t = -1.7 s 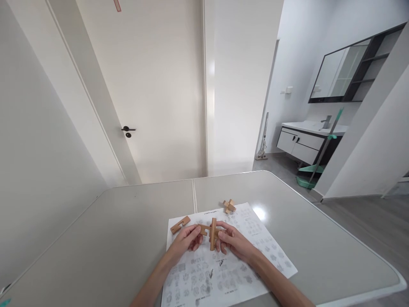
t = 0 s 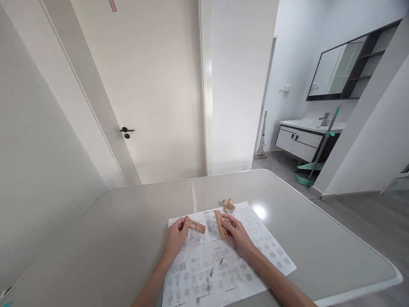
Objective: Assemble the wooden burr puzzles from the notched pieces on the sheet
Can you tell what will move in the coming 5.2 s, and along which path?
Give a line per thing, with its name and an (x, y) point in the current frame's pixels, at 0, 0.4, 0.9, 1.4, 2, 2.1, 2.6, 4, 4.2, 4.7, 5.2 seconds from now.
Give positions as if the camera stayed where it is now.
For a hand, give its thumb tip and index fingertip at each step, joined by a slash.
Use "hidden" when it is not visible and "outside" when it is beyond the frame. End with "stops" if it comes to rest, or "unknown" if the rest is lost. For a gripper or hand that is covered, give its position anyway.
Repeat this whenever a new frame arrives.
reddish notched wooden slat: (197, 226) (205, 232) (202, 234) (201, 240) (200, 243) (199, 243) (195, 236) (194, 237) (190, 232) (183, 228) (176, 224)
reddish wooden slat with center slot: (220, 224) (221, 226) (219, 232) (212, 237) (212, 239) (211, 240) (211, 246) (199, 234) (194, 229) (185, 224) (181, 219)
left hand: (190, 219)/(186, 231) (199, 234)/(193, 240) (202, 236)/(200, 238) (211, 252)/(211, 229) (211, 250)/(212, 231) (212, 252)/(212, 231) (197, 231)/(197, 222) (207, 246)/(205, 223) (202, 237)/(197, 219) (193, 225)/(187, 213) (200, 232)/(201, 224)
right hand: (222, 218)/(218, 219) (220, 219)/(220, 217) (217, 226)/(215, 228) (214, 237)/(210, 235) (213, 238)/(207, 234) (213, 238)/(207, 233) (211, 255)/(206, 241) (214, 241)/(209, 238) (214, 239)/(210, 238) (224, 222)/(222, 217) (228, 216)/(224, 211)

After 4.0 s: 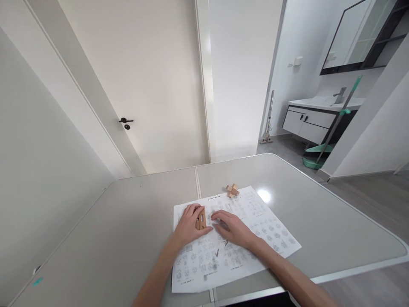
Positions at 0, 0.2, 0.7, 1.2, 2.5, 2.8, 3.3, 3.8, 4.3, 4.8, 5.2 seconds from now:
reddish notched wooden slat: (197, 222) (193, 217) (186, 214) (178, 210) (179, 214) stops
reddish wooden slat with center slot: (203, 219) (198, 215) (188, 210) (184, 206) (187, 210) stops
short pale notched wooden block: (233, 190) (233, 190) (233, 190) (230, 189) (209, 212) (210, 211) (208, 213) (209, 217) stops
short pale notched wooden block: (231, 193) (231, 193) (231, 193) (228, 190) (208, 217) (210, 216) (209, 218) (209, 222) stops
short pale notched wooden block: (235, 192) (235, 192) (235, 192) (232, 191) (212, 217) (214, 213) (212, 215) (213, 220) stops
left hand: (211, 230)/(208, 209) (206, 221)/(200, 205) (197, 211)/(190, 200) (203, 217)/(204, 210) (215, 223)/(207, 202) (215, 221)/(210, 202) (217, 225)/(210, 208) (215, 228)/(212, 211) (216, 229)/(213, 214) (213, 231)/(217, 213) (211, 228)/(214, 206)
right hand: (217, 225)/(212, 222) (217, 223)/(213, 222) (227, 207)/(225, 203) (230, 201)/(226, 196) (218, 216)/(214, 215) (219, 216)/(216, 215) (218, 216)/(214, 209) (216, 221)/(213, 226) (214, 226)/(217, 230) (216, 227)/(219, 235) (216, 224)/(214, 226)

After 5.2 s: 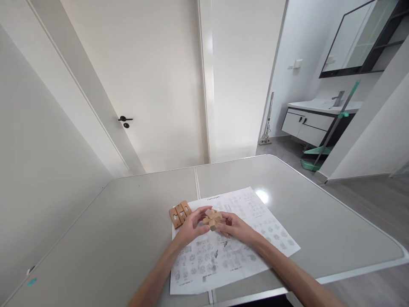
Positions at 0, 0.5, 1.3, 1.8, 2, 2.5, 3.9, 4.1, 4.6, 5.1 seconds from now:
short pale notched wooden block: (211, 216) (210, 220) (209, 213) (199, 209) (196, 207) (191, 211) (186, 212) stops
short pale notched wooden block: (210, 222) (209, 227) (210, 219) (210, 213) (211, 212) (211, 211) (213, 221) (211, 217) (207, 216) (195, 209)
short pale notched wooden block: (215, 219) (214, 223) (214, 216) (214, 209) (215, 209) (215, 208) (212, 213) stops
left hand: (211, 229)/(214, 207) (215, 240)/(219, 212) (215, 227)/(212, 208) unknown
right hand: (216, 225)/(214, 227) (215, 228)/(214, 234) (215, 221)/(212, 220) (216, 215)/(215, 216) (217, 214)/(216, 216) (217, 214)/(216, 215) (218, 222)/(221, 224) (219, 221)/(220, 222) (220, 219)/(218, 220) (218, 218)/(223, 223)

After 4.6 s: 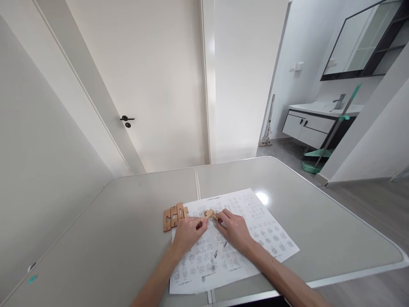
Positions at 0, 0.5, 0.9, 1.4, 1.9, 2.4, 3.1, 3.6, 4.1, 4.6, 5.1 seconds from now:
reddish notched wooden slat: (167, 221) (167, 221) (167, 221) (167, 221) (167, 221) (167, 221) (165, 215) (164, 211) (167, 208) (166, 208) (161, 207)
reddish notched wooden slat: (174, 217) (174, 217) (174, 217) (174, 217) (174, 217) (174, 217) (180, 213) (170, 209) (171, 206) (170, 206) (166, 205)
short pale notched wooden block: (207, 217) (195, 209) (193, 213) (193, 214) hidden hidden (190, 213) stops
short pale notched wooden block: (213, 216) (213, 215) (214, 216) (212, 217) (206, 218) (197, 215) (194, 211) stops
left hand: (205, 219)/(198, 234) (195, 212)/(189, 228) (197, 214)/(188, 229) (200, 216)/(194, 205) (201, 223)/(203, 208) (201, 217)/(202, 210) (190, 223)/(185, 201) (176, 228)/(172, 203) (180, 223)/(178, 203) (180, 222)/(178, 204) (175, 219)/(173, 201)
right hand: (219, 220)/(218, 221) (218, 219)/(222, 224) (218, 220)/(222, 224) (217, 223)/(217, 219) (217, 224)/(211, 219) (217, 227)/(208, 219) (216, 227)/(209, 224) (212, 221)/(209, 221) (211, 217)/(210, 220) stops

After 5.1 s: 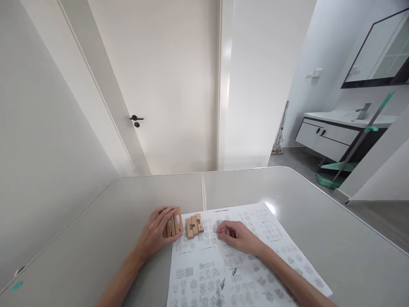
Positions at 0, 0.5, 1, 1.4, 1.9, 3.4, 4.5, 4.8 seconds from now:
reddish notched wooden slat: (165, 229) (213, 233) (218, 225) (229, 211) (224, 217) (229, 221) (226, 228) (225, 228)
reddish notched wooden slat: (171, 225) (221, 231) (225, 223) (235, 216) (234, 219) (238, 218) (236, 226) (236, 226)
reddish wooden slat with center slot: (178, 222) (230, 228) (233, 225) (242, 218) (241, 219) (243, 216) hidden hidden
left hand: (178, 231)/(177, 210) (231, 246)/(230, 211) (229, 233)/(225, 207) (227, 224)/(220, 231) (226, 223)/(225, 236) (231, 225)/(230, 234) (231, 226)/(229, 238) (231, 227)/(232, 238)
right hand: (219, 234)/(218, 237) (232, 216)/(214, 219) (228, 212)/(218, 215) (234, 208)/(225, 207) (235, 207)/(227, 210) (240, 202)/(234, 213) (239, 205)/(227, 211) (238, 207)/(228, 210)

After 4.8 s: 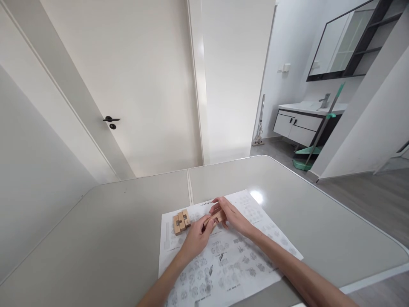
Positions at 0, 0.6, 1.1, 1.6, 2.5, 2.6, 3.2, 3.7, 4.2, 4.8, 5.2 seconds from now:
reddish notched wooden slat: (208, 221) (207, 209) (208, 209) (208, 210) (204, 213) (206, 213) (206, 214) (204, 212) (200, 210) stops
reddish notched wooden slat: (219, 217) (213, 224) (211, 227) (211, 227) (211, 227) (211, 227) (211, 227) (211, 227) (211, 222) (218, 201) (222, 197)
reddish wooden slat with center slot: hidden (214, 202) (213, 203) (206, 210) (204, 208) (206, 210) (206, 211) (204, 209) (200, 207) stops
left hand: (215, 219)/(216, 229) (205, 212)/(209, 216) (206, 212)/(209, 218) (207, 212)/(207, 222) (204, 211)/(208, 218) (206, 212)/(209, 219) (207, 213)/(208, 222) (204, 211)/(206, 221) (201, 209)/(204, 217) stops
right hand: (220, 198)/(212, 203) (218, 199)/(207, 196) (217, 201)/(207, 200) (211, 210)/(214, 220) (211, 211)/(208, 212) (212, 213)/(210, 214) (211, 215)/(212, 219) (211, 215)/(209, 215) (213, 227)/(213, 220) (215, 201)/(221, 206) (221, 195)/(222, 198)

